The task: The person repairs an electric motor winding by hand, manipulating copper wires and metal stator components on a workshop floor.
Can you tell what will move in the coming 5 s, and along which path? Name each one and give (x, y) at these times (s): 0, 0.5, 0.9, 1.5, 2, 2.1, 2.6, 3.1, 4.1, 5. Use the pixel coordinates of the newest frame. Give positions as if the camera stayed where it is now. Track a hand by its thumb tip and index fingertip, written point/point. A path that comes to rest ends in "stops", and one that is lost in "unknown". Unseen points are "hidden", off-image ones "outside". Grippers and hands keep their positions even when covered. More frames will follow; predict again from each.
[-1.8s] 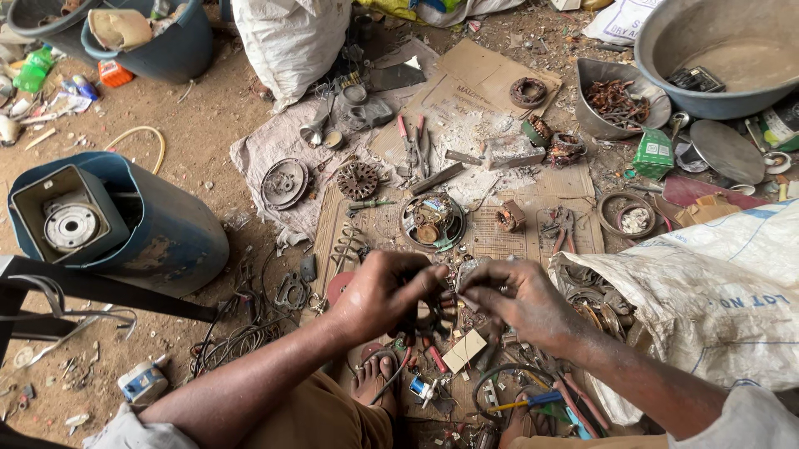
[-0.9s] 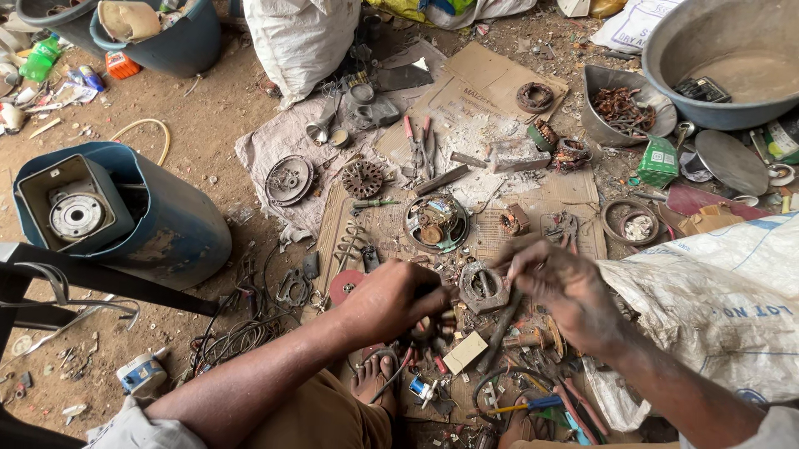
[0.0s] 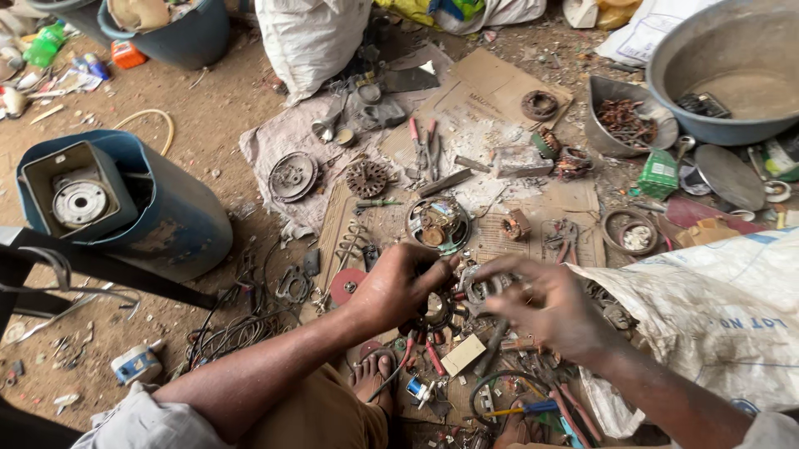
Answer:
toothed motor stator with copper coils: (433, 307) (439, 309) (437, 322) (429, 310) (434, 327) (432, 327) (434, 312) (433, 317) (439, 298) (450, 324)
thin copper wire: hidden (515, 324) (520, 313) (526, 298) (531, 286) hidden hidden hidden hidden (530, 305)
left hand: (456, 261)/(446, 282) (462, 264)/(453, 290) (465, 291)/(444, 301) (448, 271)/(431, 286) (457, 298)/(444, 307) (456, 299)/(439, 303) (457, 274)/(438, 289) (462, 280)/(444, 301) (473, 274)/(445, 282) (480, 283)/(451, 305)
right hand: (492, 302)/(483, 281) (490, 316)/(486, 300) (494, 336)/(499, 339) (513, 352)/(514, 356) (504, 308)/(493, 274) (492, 339)/(470, 289) (476, 342)/(472, 338) (505, 302)/(494, 292) (514, 329)/(504, 273) (501, 312)/(506, 311)

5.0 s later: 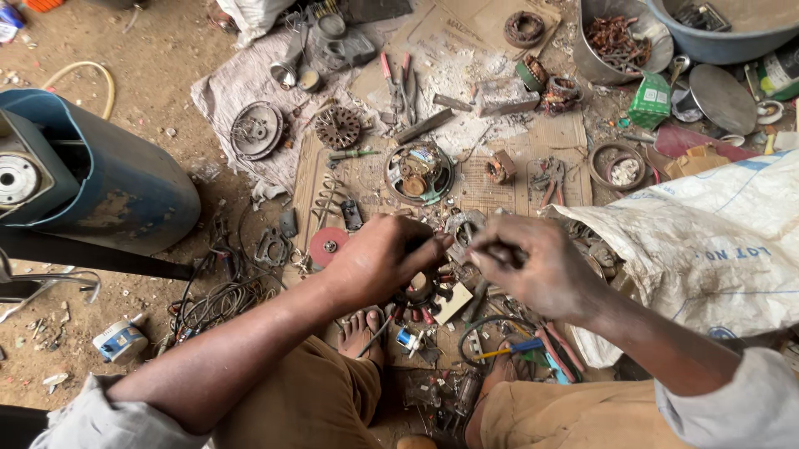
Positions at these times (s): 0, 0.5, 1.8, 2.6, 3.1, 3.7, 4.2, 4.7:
toothed motor stator with copper coils: (419, 282) (410, 289) (407, 273) (406, 267) (410, 286) (406, 284) (408, 274) (409, 277)
thin copper wire: (502, 254) (520, 236) hidden hidden hidden hidden (526, 217) hidden
left hand: (448, 238)/(421, 262) (442, 250)/(426, 270) (432, 229)/(426, 249) (432, 230)/(413, 247) (442, 251)/(426, 262) (433, 244)/(418, 259) (433, 231)/(418, 251) (434, 239)/(415, 254)
right hand: (473, 265)/(478, 263) (491, 245)/(490, 243) (487, 252)/(481, 249) (461, 277)/(455, 274) (479, 268)/(476, 265) (497, 243)/(493, 242) (482, 275)/(466, 232) (479, 298)/(476, 297)

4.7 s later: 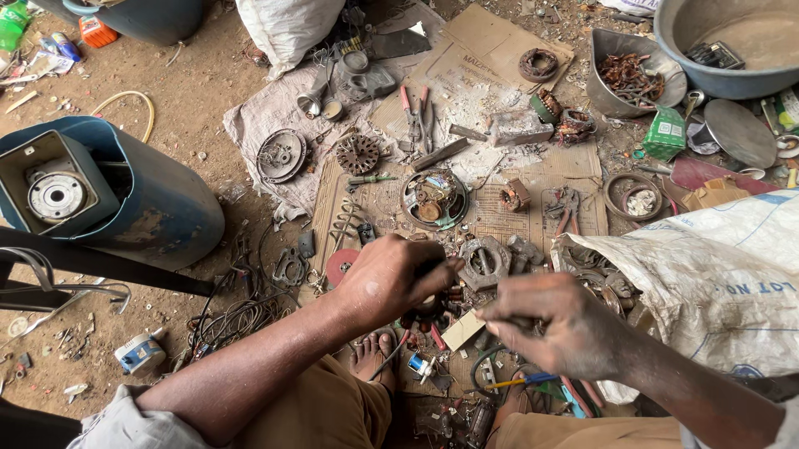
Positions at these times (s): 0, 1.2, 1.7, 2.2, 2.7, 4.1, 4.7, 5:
toothed motor stator with copper coils: (427, 302) (415, 285) (427, 295) (425, 291) (415, 282) (419, 298) (407, 281) (420, 295)
left hand: (454, 265)/(434, 279) (440, 246)/(420, 266) (451, 263)/(434, 272) (450, 249)/(430, 271) (431, 240)/(422, 262) (442, 259)/(423, 268) (427, 238)/(417, 259) (443, 253)/(430, 274)
right hand: (498, 326)/(495, 325) (559, 331)/(549, 325) (483, 297)/(472, 293) (505, 305)/(504, 300) (543, 310)/(529, 303) (491, 324)/(493, 321) (520, 314)/(512, 301) (484, 308)/(468, 262)

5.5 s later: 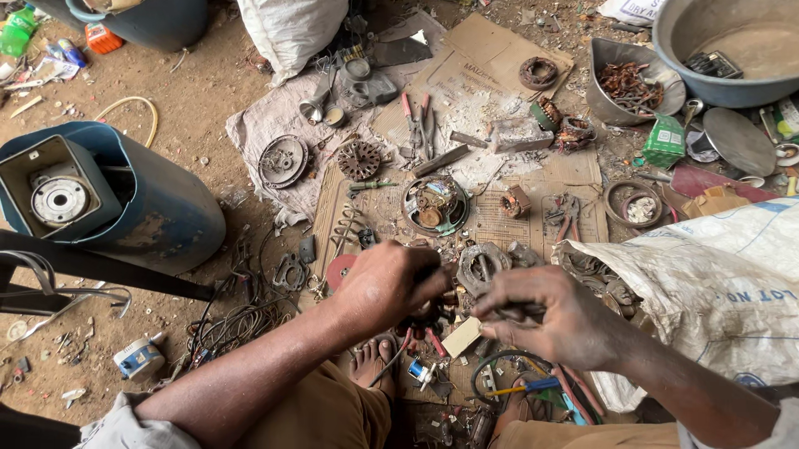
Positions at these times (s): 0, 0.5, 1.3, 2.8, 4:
toothed motor stator with copper coils: (421, 306) (407, 270) (440, 312) (429, 318) (420, 300)
left hand: (448, 270)/(432, 284) (436, 229)/(415, 245) (448, 263)/(447, 267) (460, 270)/(428, 298) (435, 242)/(409, 284)
right hand: (492, 325)/(495, 322) (497, 297)/(496, 293) (486, 313)/(487, 308) (492, 313)/(490, 311) (475, 329)/(464, 287)

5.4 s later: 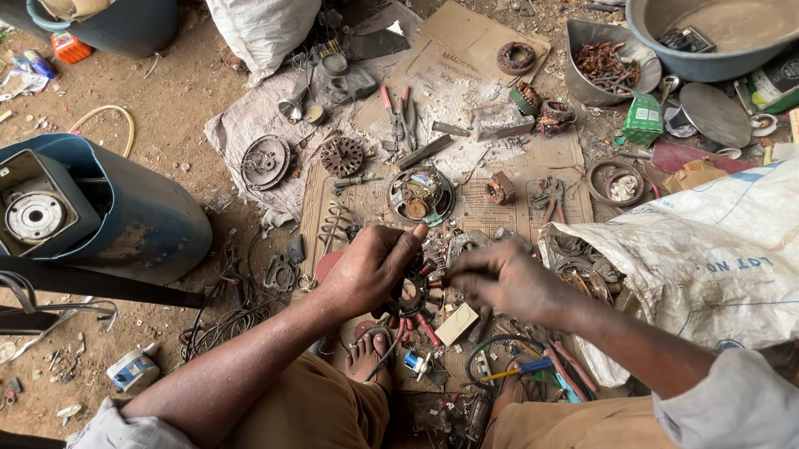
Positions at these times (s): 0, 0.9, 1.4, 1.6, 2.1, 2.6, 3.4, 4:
right hand: (456, 290)/(447, 283) (506, 317)/(491, 314) (459, 293)/(455, 288) (465, 273)/(460, 274) (479, 246)/(473, 250) (478, 254)/(480, 236) (471, 289)/(465, 283) (478, 301)/(465, 270)

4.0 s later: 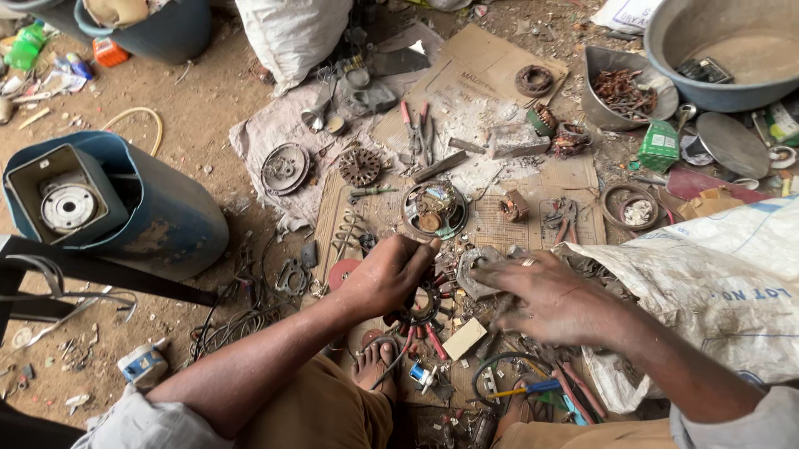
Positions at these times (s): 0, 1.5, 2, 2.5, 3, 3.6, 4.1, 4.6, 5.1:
toothed motor stator with copper coils: (419, 301) (408, 277) (405, 281) (404, 275) (402, 277) (397, 279) (391, 282) (402, 263) (408, 280)
thin copper wire: (528, 263) (521, 334) (519, 303) (519, 285) (529, 269) (535, 257) (551, 240) hidden hidden
left hand: (437, 244)/(420, 276) (430, 230)/(417, 252) (428, 241)/(417, 255) (419, 223)/(416, 245) (422, 232)/(418, 249) (416, 236)/(413, 245) (417, 235)/(414, 249) (416, 217)/(414, 234) (431, 234)/(425, 251)
right hand: (493, 315)/(479, 284) (471, 329)/(467, 329) (476, 291)/(474, 299) (453, 277)/(455, 274) (464, 263)/(462, 260) (498, 271)/(498, 271) (521, 248)/(522, 248) (462, 314)/(453, 271) (480, 285)/(474, 284)

